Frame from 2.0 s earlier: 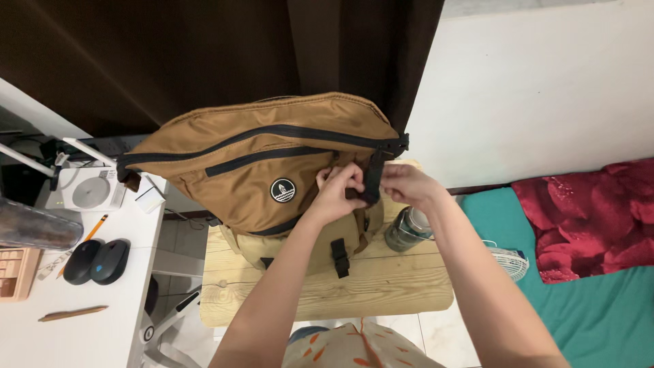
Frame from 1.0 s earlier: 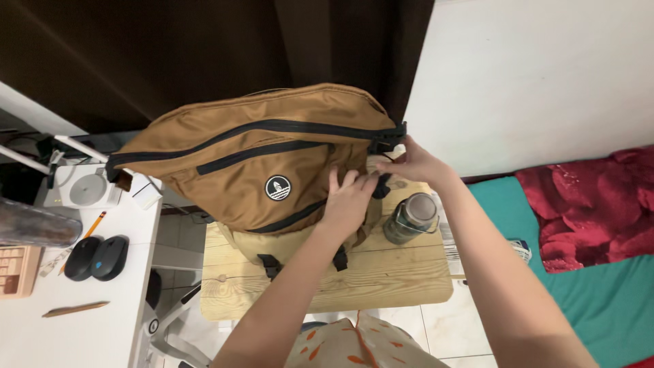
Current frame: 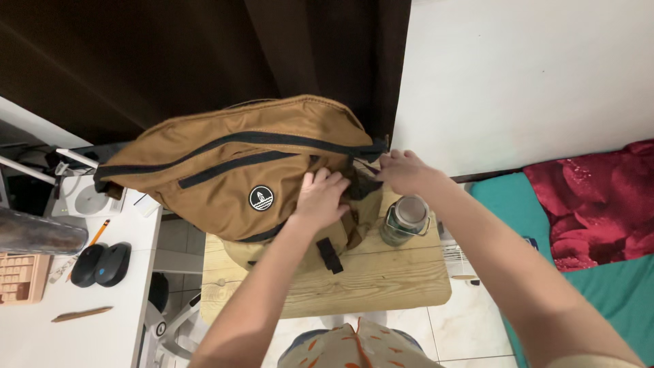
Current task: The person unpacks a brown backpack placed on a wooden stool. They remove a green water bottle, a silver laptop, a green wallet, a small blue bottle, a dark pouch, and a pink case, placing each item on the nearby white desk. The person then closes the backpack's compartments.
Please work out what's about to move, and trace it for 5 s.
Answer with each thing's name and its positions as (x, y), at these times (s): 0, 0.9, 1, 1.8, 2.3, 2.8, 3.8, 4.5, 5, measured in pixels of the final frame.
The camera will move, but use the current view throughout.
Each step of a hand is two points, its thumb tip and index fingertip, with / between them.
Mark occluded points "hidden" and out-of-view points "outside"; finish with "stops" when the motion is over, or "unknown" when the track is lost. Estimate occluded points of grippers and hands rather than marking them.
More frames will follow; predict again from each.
green water bottle with steel cap: (405, 221) (424, 200) (449, 175) (394, 148) (392, 143) (370, 144) (362, 142) (359, 148) (352, 149)
left hand: (345, 209)/(347, 182) (362, 212)/(367, 197) (357, 214)/(367, 199) (355, 211)/(361, 198) (375, 191)/(358, 139) (387, 166)/(359, 115) (381, 160)/(345, 120) (381, 161)/(343, 121) (371, 157)/(324, 117)
right hand: (399, 185)/(378, 182) (429, 201)/(448, 172) (471, 178)/(497, 147) (408, 132)/(435, 109) (389, 140)/(417, 105) (393, 175)/(382, 169) (382, 187)/(384, 180) (372, 196)/(363, 188) (380, 188)/(369, 179)

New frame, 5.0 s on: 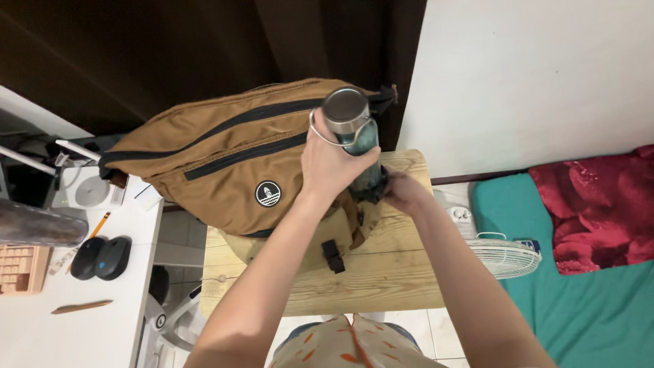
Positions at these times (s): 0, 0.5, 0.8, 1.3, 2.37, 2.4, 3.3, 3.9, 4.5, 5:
green water bottle with steel cap: (357, 142) (364, 143) (366, 141) (364, 141) (366, 145) (367, 146) (374, 151) (372, 163) (365, 169) (365, 168)
left hand: (375, 150)/(329, 108) (387, 157)/(341, 122) (387, 158)/(342, 121) (385, 158)/(344, 121) (382, 162)/(343, 123) (382, 163)/(343, 124) (387, 172)/(342, 131) (370, 155)/(368, 128) (352, 176)/(355, 157) (365, 203)/(368, 178)
right hand: (384, 183)/(373, 173) (399, 170)/(390, 164) (387, 168)/(395, 166) (394, 172)/(389, 177) (382, 184)/(378, 181) (382, 183)/(377, 182) (388, 175)/(386, 169) (389, 170)/(386, 173) (389, 169)/(387, 172) (379, 200)/(381, 196)

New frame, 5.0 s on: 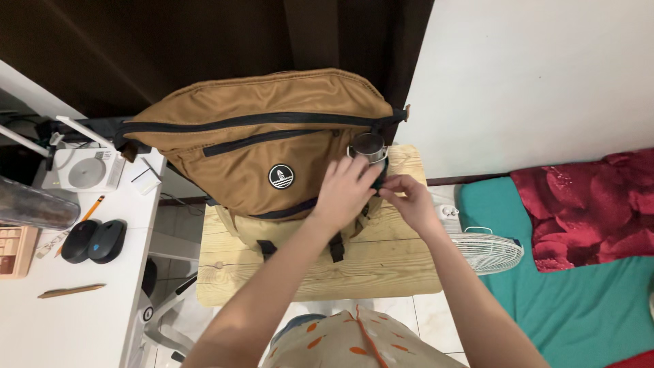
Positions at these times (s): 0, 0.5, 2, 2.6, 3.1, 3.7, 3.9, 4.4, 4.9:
left hand: (373, 193)/(378, 167) (380, 199)/(383, 180) (391, 189)/(401, 173) (349, 197)/(354, 179) (258, 241)/(250, 229) (263, 247)/(260, 230) (275, 236)/(274, 221) (341, 211)/(347, 200) (338, 208)/(340, 189)
right hand: (383, 192)/(386, 188) (381, 192)/(378, 184) (405, 178)/(404, 172) (415, 173)/(409, 168) (374, 200)/(372, 196) (351, 211)/(350, 206) (364, 203)/(364, 199) (395, 180)/(388, 173) (362, 174)/(375, 148)

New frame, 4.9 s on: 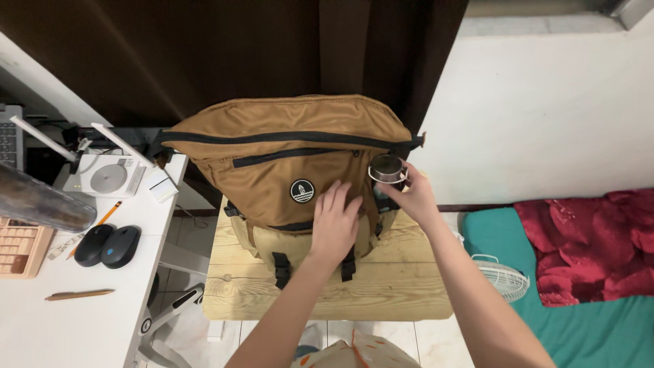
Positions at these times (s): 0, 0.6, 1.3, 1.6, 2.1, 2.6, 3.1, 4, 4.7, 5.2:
green water bottle with steel cap: (386, 178) (396, 171) (402, 160) (319, 193) (151, 251) (86, 238) (88, 207) (100, 208) (100, 202) (100, 202)
left hand: (356, 218)/(360, 199) (364, 224)/(361, 205) (367, 230)/(345, 210) (335, 247)/(278, 215) (182, 268)/(104, 268) (121, 290)/(70, 270) (135, 269)/(82, 252) (129, 263)/(86, 247) (265, 199)/(265, 187) (358, 179)/(359, 177)
right hand: (380, 186)/(392, 162) (382, 166)/(401, 147) (396, 152)/(422, 111) (302, 197)/(306, 147) (108, 288)/(88, 237) (37, 254)/(35, 209) (44, 214)/(49, 177) (63, 216)/(74, 178) (338, 150)/(326, 160) (389, 181)/(380, 174)

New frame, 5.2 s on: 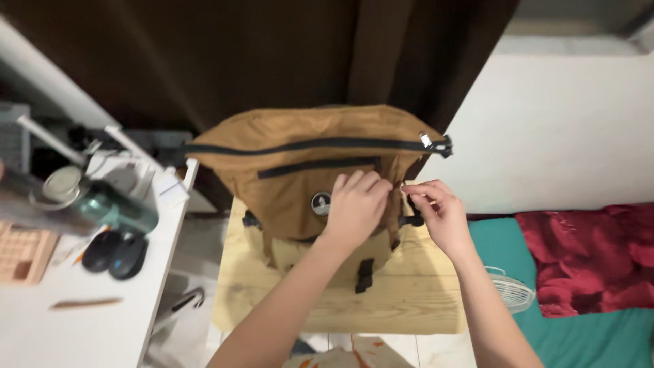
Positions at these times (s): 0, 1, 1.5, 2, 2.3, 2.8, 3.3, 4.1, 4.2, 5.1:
brown backpack: (321, 194) (324, 195) (323, 198) (331, 202) (332, 201) (330, 202) (331, 195) (331, 199) (330, 198) (337, 201)
left hand: (384, 194)/(386, 191) (423, 159)/(424, 137) (412, 143)/(411, 137) (248, 163)/(241, 161) (233, 170)/(227, 155) (306, 195)/(309, 185) (302, 227)/(301, 222) (280, 151)/(278, 143) (283, 146)/(285, 138) (324, 144)/(316, 145)
right hand: (413, 195)/(403, 188) (469, 143)/(452, 151) (438, 139)/(442, 142) (455, 110)/(461, 112) (420, 127)/(435, 117) (332, 155)/(326, 141) (329, 69)/(332, 67) (339, 145)/(343, 136) (331, 153)/(337, 142) (318, 157)/(335, 137)

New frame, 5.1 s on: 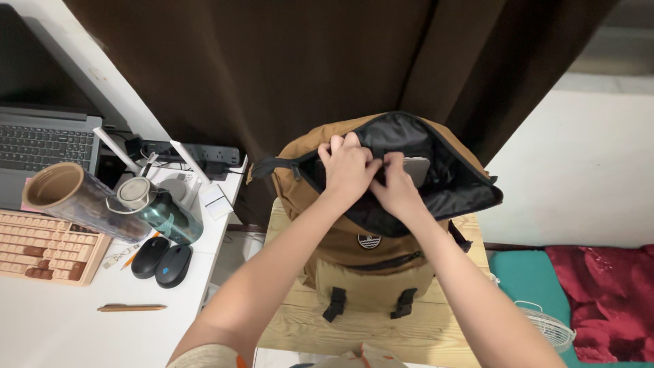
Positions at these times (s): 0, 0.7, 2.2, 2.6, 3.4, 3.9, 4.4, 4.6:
brown backpack: (372, 220) (372, 217) (373, 241) (337, 198) (337, 198) (337, 198) hidden hidden
silver Apple laptop: (393, 170) hidden (466, 111) (365, 210) outside outside (12, 338) (15, 336)
left hand: (378, 164)/(369, 164) (377, 140)/(369, 149) (304, 124)/(316, 112) (275, 184)/(264, 165) outside outside outside (2, 367)/outside
right hand: (368, 176)/(387, 158) (375, 169)/(385, 152) (590, 86)/(601, 72) (468, 166)/(460, 156) (180, 283)/(199, 264) (55, 323)/(75, 306) (82, 319)/(94, 307) (86, 317)/(94, 312)

